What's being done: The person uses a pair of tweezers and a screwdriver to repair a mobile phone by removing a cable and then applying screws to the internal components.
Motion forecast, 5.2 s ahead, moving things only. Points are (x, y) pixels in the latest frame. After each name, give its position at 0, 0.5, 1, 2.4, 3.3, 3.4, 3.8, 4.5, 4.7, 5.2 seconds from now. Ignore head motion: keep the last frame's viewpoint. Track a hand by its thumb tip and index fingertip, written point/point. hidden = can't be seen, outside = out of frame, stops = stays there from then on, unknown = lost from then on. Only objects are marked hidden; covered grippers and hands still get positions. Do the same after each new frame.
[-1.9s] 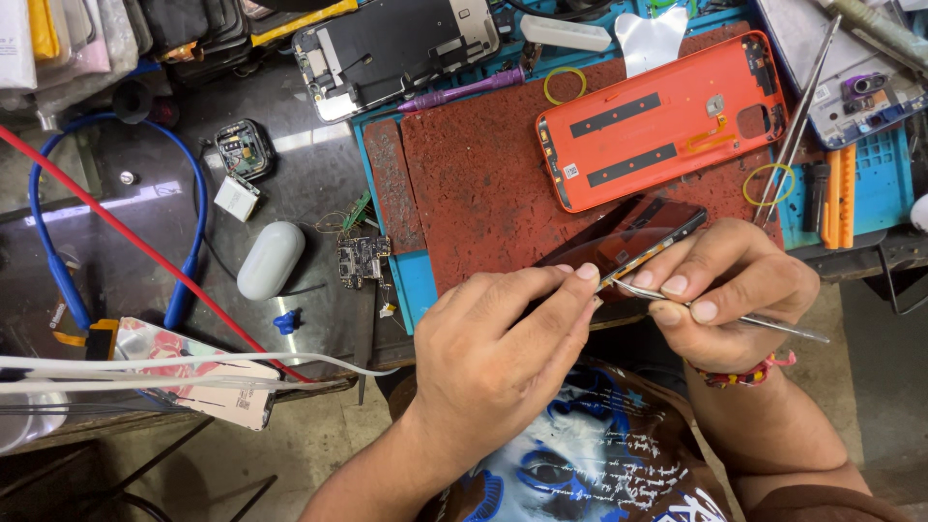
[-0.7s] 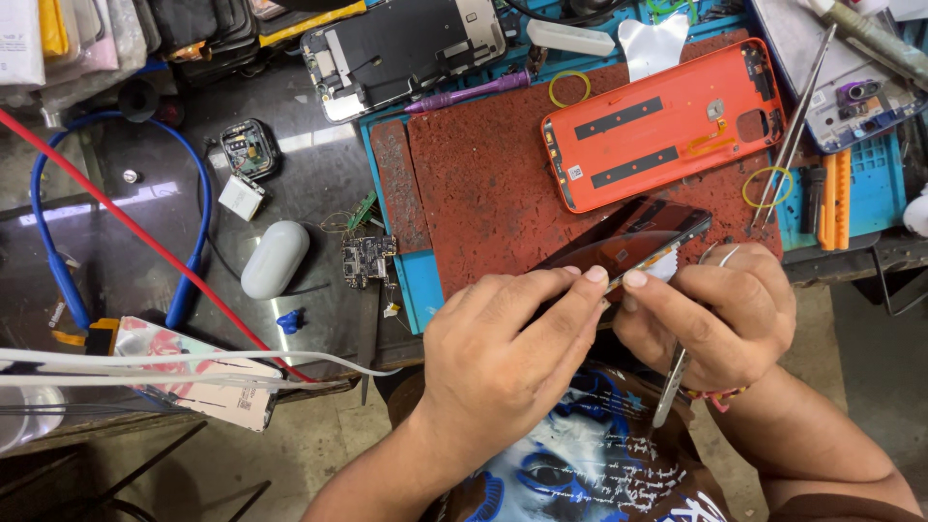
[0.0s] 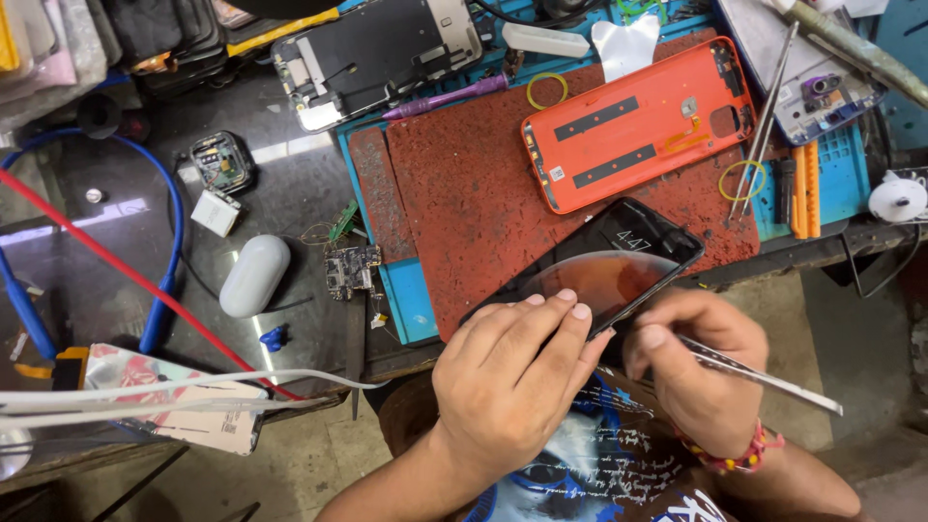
curved-tip metal tweezers: (747, 373) (739, 330) (739, 330) (741, 331) (736, 335) (735, 336) (736, 324) (671, 397) (680, 390) (677, 389)
right hand: (660, 333)/(655, 325) (641, 327)/(630, 321) (641, 329)/(630, 321) (643, 328)/(633, 320) (640, 328)/(630, 319) (638, 330)/(628, 320) (642, 320)/(630, 317) (615, 319)/(620, 313) (637, 303)/(631, 300) (628, 307)/(631, 307)

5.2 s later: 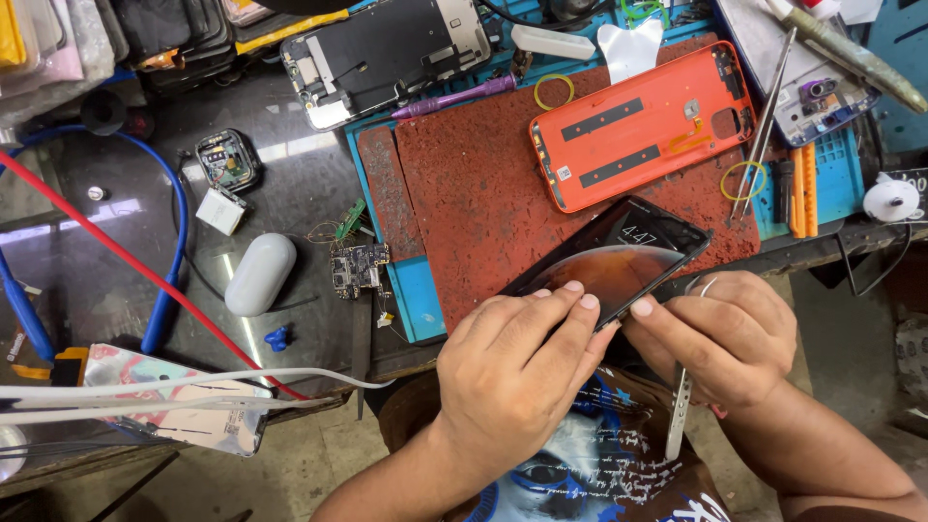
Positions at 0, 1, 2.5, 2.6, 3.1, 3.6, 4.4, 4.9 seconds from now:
black smartphone without back cover: (599, 270) (601, 270) (583, 241) (559, 235) (530, 276) (544, 274) (552, 261) (558, 262)
curved-tip metal tweezers: (684, 383) (679, 385) (871, 339) (871, 336) (725, 302) (765, 263) (726, 257) (725, 224)
small white cleaning cloth: hidden hidden (652, 255) (652, 255) (679, 235) (720, 197) (693, 184) (676, 173)
left hand: (609, 332)/(589, 298) (607, 334)/(588, 300) (576, 279)/(551, 254) (544, 265)/(529, 246) (492, 257)/(500, 261) (529, 239)/(530, 233) (553, 338)/(542, 218) (558, 339)/(571, 241)
right hand: (634, 304)/(640, 303) (633, 314)/(642, 307) (877, 306)/(840, 256) (848, 285)/(832, 249) (669, 253)/(689, 248) (725, 213)/(742, 212) (691, 208)/(707, 184) (701, 199)/(716, 158)

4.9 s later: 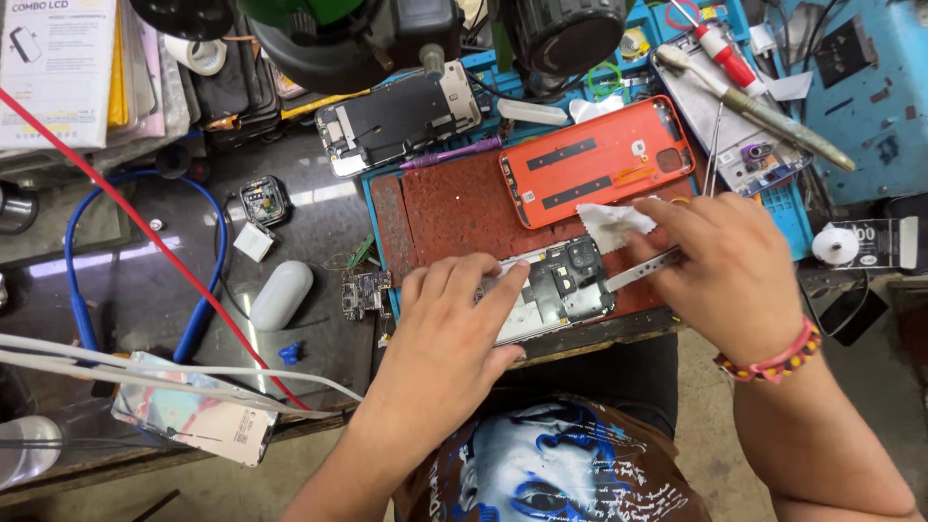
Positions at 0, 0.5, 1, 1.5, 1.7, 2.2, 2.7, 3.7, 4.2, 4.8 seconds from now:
curved-tip metal tweezers: (655, 262) (683, 269) (690, 258) (674, 229) (661, 230) (674, 241) stops
red and white screwdriver: (724, 54) (724, 54) (724, 54) (724, 54) (724, 54) (724, 54) (724, 54) (724, 54) (713, 50) (837, 14)
left hand: (517, 357)/(522, 269) (505, 384)/(492, 319) (474, 409)/(470, 381) (474, 408)/(473, 393) (438, 410)/(427, 401) (198, 487)/(173, 479) (73, 519)/(55, 501) (329, 473)/(305, 461) (329, 452)/(311, 438) (363, 435)/(350, 412)
right hand: (635, 242)/(641, 209) (682, 276)/(676, 245) (673, 266)/(682, 238) (678, 254)/(689, 234) (675, 250)/(680, 235) unknown

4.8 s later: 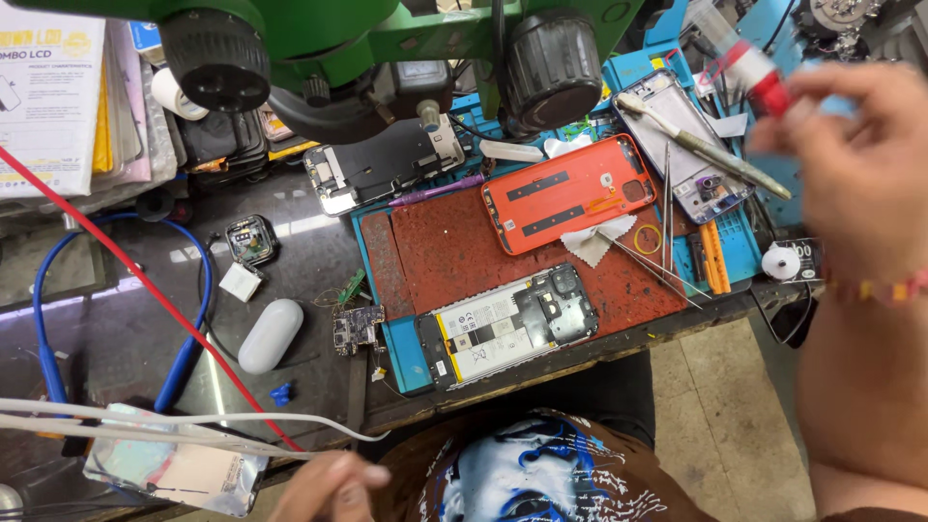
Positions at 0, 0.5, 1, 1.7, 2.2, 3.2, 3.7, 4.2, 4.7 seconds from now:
red and white screwdriver: (754, 73) (541, 450) (500, 451) (476, 451) (487, 459) (461, 438) (490, 453) (430, 276) (438, 271)
left hand: (361, 473)/(348, 449) (506, 458)/(531, 436) (471, 463)/(491, 439) (453, 460)/(476, 434) (465, 467)/(489, 443) (454, 466)/(467, 432) (473, 477)/(484, 435) (447, 447)/(449, 410) (439, 437)/(437, 406)
right hand: (789, 110)/(783, 94) (682, 371)/(640, 346) (745, 6)/outside (701, 44)/(708, 34) (518, 247)/(521, 239) (483, 265)/(473, 250) (535, 479)/(508, 457) (452, 276)/(445, 253) (460, 272)/(458, 250)

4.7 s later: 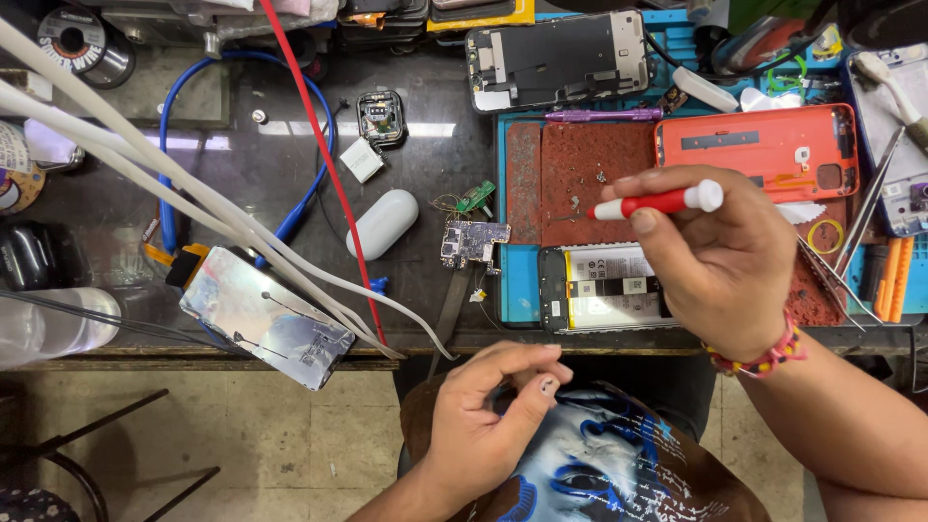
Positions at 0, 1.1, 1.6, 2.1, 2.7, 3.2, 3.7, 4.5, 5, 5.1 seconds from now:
red and white screwdriver: (642, 204) (769, 374) (767, 384) (839, 267) (786, 269) (771, 275) (743, 264) (725, 273) (745, 280) (732, 265)
left hand: (549, 382)/(555, 350) (604, 374)/(608, 349) (618, 372)/(606, 334) (678, 370)/(674, 309) (676, 363)/(674, 301) (669, 364)/(673, 301) (665, 366)/(671, 302) (663, 369)/(671, 303) stops
right hand: (645, 214)/(652, 189) (782, 377)/(782, 343) (768, 394)/(782, 357) (839, 268)/(877, 240) (777, 277)/(815, 244) (749, 288)/(780, 246) (730, 301)/(731, 241) (730, 293)/(732, 257) (726, 310)/(722, 262) (729, 295)/(735, 265)

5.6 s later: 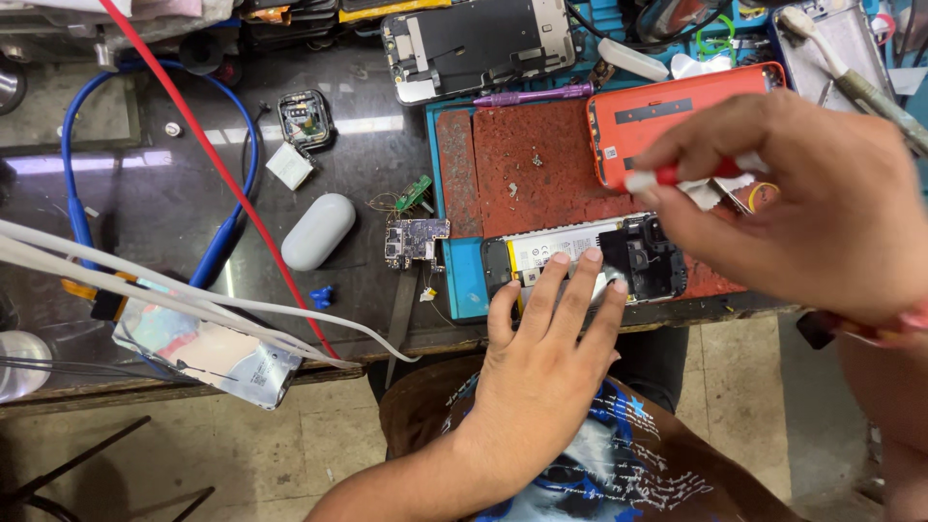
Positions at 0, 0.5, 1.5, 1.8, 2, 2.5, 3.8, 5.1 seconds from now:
red and white screwdriver: (674, 174) (605, 154) (794, 267) (782, 270) (773, 269) (767, 266) (781, 276) (748, 268)
left hand: (607, 354)/(614, 287) (592, 348)/(612, 289) (611, 362)/(630, 287) (615, 365)/(631, 291) (614, 364)/(629, 292) (614, 364)/(630, 292) (656, 343)/(656, 260) (640, 341)/(647, 272)
right hand: (652, 200)/(681, 174) (581, 171)/(613, 149) (785, 265)/(856, 261) (767, 269)/(838, 263) (755, 271)/(823, 264) (749, 268)/(819, 259) (774, 279)/(848, 272) (733, 274)/(799, 264)

